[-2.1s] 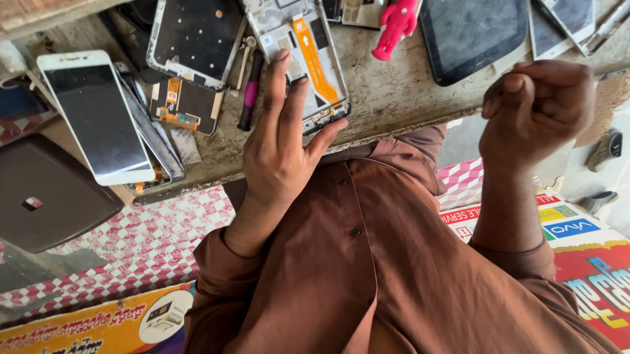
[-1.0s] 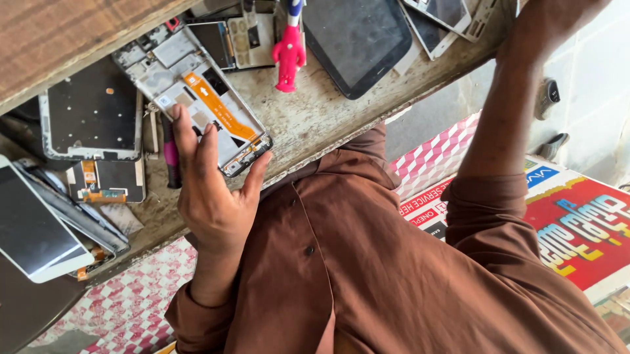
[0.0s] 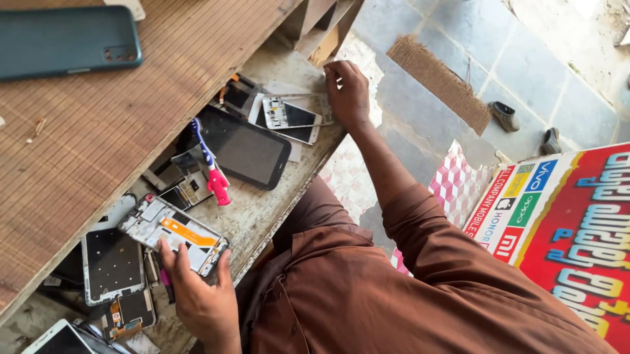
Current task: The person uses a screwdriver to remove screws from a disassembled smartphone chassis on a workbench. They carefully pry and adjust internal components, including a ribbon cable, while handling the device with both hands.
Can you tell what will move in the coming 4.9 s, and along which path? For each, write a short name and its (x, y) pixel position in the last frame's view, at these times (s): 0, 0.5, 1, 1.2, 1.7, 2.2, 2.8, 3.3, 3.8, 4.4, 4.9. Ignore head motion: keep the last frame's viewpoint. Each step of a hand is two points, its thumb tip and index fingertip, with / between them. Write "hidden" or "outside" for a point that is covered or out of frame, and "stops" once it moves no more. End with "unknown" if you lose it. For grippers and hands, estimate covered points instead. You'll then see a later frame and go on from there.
phone chassis with orange ribbon cable: (174, 234) (181, 237) (177, 240) (177, 240) (174, 253) (179, 237) (162, 231) (167, 224) (177, 209) (168, 219) (169, 221)
left hand: (229, 250)/(179, 246) (231, 253)/(184, 248) (227, 251)/(187, 250) (227, 251)/(189, 249) (233, 267)/(192, 269) (233, 255)/(191, 254) (221, 241)/(179, 243) (219, 239)/(178, 239) (213, 238)/(190, 240) (196, 249)/(174, 252) (193, 258)/(163, 263)
right hand: (330, 71)/(330, 68) (352, 77)/(350, 69) (352, 123)/(349, 105) (352, 118)/(347, 101) (356, 115)/(347, 101) (352, 92)/(351, 82) (261, 128)/(257, 108) (228, 159)/(214, 153) (248, 137)/(237, 131) (251, 132)/(244, 131) (261, 132)/(254, 126)

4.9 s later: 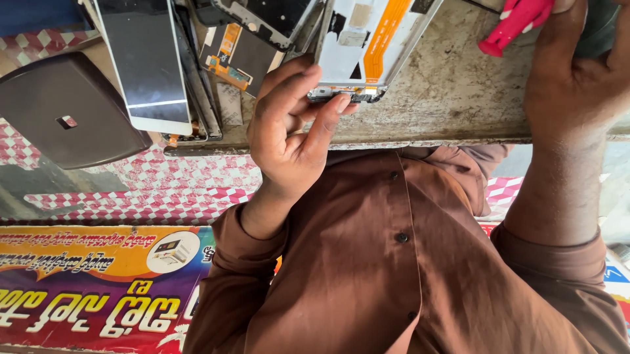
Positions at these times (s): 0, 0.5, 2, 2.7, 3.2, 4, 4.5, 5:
phone chassis with orange ribbon cable: (372, 25) (352, 31) (280, 38) (396, 37) (407, 52) (413, 45) stops
magenta and black screwdriver: hidden hidden hidden (562, 119) (510, 141) (486, 136) (474, 149) (476, 138)
left hand: (336, 99)/(312, 70) (333, 98)/(283, 55) (255, 107)/(227, 76) (357, 110)/(333, 36) (400, 74)/(363, 85) (405, 67)/(376, 69) (409, 66)/(380, 69) (410, 68)/(384, 68)
right hand: (565, 34)/(569, 10) (572, 23)/(562, 2) (335, 107)/(314, 93) (558, 148)/(597, 129) (486, 162)/(528, 152) (429, 161)/(498, 151) (426, 151)/(487, 133) (435, 152)/(464, 126)

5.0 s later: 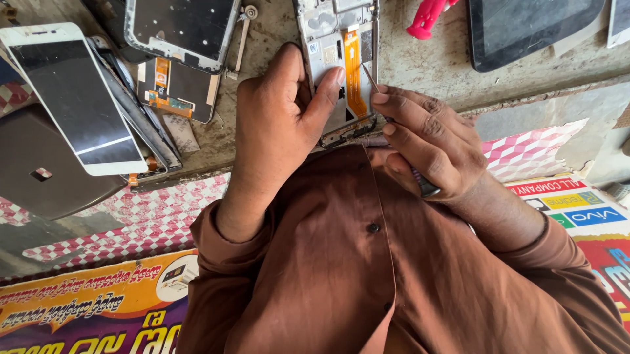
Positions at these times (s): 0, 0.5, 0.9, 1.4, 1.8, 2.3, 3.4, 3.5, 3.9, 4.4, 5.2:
magenta and black screwdriver: (400, 136) (401, 131) (405, 131) (402, 127) (403, 127) (401, 125) (423, 130) (422, 130) (418, 126) (414, 127) (413, 127)
right hand: (374, 150)/(392, 124) (385, 144)/(402, 123) (395, 138)/(404, 120) (395, 136)/(402, 117) (396, 135)/(402, 115) (396, 132)/(399, 113) (421, 146)/(423, 121) (418, 143)/(421, 119) (416, 139)/(419, 116) (414, 129)/(419, 111) (410, 130)/(413, 111)

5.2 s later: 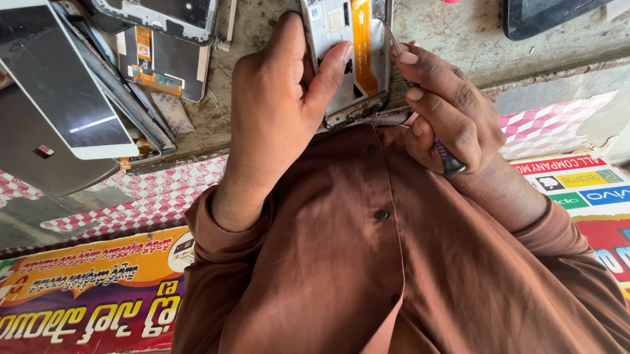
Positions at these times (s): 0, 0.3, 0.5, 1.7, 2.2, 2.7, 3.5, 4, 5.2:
magenta and black screwdriver: (423, 108) (423, 107) (421, 108) (433, 110) (435, 106) (494, 91) (496, 54) (505, 40) (500, 48)
left hand: (346, 48)/(321, 44) (348, 49)/(318, 47) (347, 50)/(317, 45) (347, 51)/(317, 51) (348, 52)/(316, 52) (350, 53)/(316, 58) (350, 52)/(318, 26) (348, 47)/(318, 26) (346, 43)/(319, 20)
right hand: (420, 112)/(424, 89) (418, 112)/(424, 91) (415, 108)/(420, 89) (428, 110)/(433, 90) (430, 101)/(429, 85) (468, 76)/(507, 59) (459, 33)/(497, 20) (457, 32)/(451, 16) (459, 38)/(461, 28)

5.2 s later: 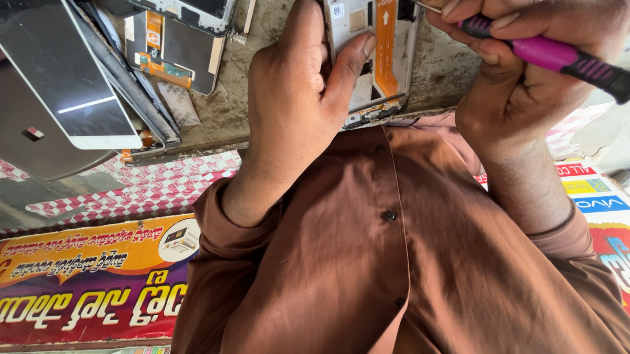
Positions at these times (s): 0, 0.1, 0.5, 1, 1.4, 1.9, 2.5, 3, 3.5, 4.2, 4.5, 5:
phone chassis with orange ribbon cable: (372, 26) (371, 25) (374, 24) (373, 27) (373, 33) (376, 35) (375, 38) (378, 42) stops
magenta and black screwdriver: (532, 47) (530, 48) (539, 46) (524, 53) (513, 63) (527, 61) (527, 63) (543, 60) (535, 59) (533, 49) (539, 43) (543, 38)
left hand: (369, 37)/(343, 11) (368, 37)/(342, 14) (367, 44)/(337, 33) (368, 41)/(342, 12) (367, 40)/(341, 10) (370, 35)/(347, 6) (370, 37)/(345, 11) (370, 35)/(345, 6) (369, 42)/(341, 13) (366, 43)/(338, 17) (368, 40)/(340, 9) (368, 38)/(342, 11)
right hand: (490, 36)/(489, 25) (491, 42)/(499, 28) (499, 34)/(530, 13) (476, 37)/(514, 27) (474, 40)/(501, 30) (479, 56)/(516, 31) (485, 45)/(497, 33) (510, 45)/(503, 48) (493, 46)/(499, 34) (497, 38)/(490, 31) (504, 39)/(482, 32) (510, 41)/(486, 35)

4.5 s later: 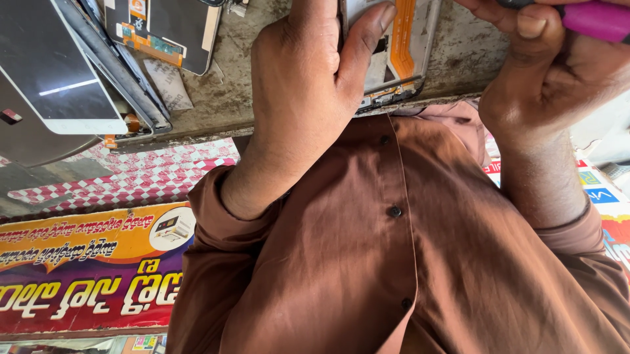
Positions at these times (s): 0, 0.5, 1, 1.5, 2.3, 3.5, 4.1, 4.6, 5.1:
phone chassis with orange ribbon cable: (393, 20) (393, 20) (397, 17) (395, 21) (393, 23) (398, 32) (397, 38) (399, 42) (398, 34)
magenta and black screwdriver: (585, 18) (587, 13) (584, 33) (590, 21) (581, 37) (564, 73) (568, 67) (584, 64) (575, 63)
left hand: (384, 13)/outside (385, 10)/outside (389, 7)/outside (385, 9)/outside (384, 13)/outside (386, 17)/(357, 3) (383, 19)/(355, 18) (378, 13)/(359, 19) (388, 18)/(355, 14)
right hand: (545, 13)/(515, 5) (548, 16)/(519, 10) (544, 24)/(518, 7) (540, 13)/(518, 12) (537, 29)/(521, 30) (518, 45)/(534, 25) (519, 40)/(521, 50) (537, 44)/(524, 41) (541, 38)/(550, 16)

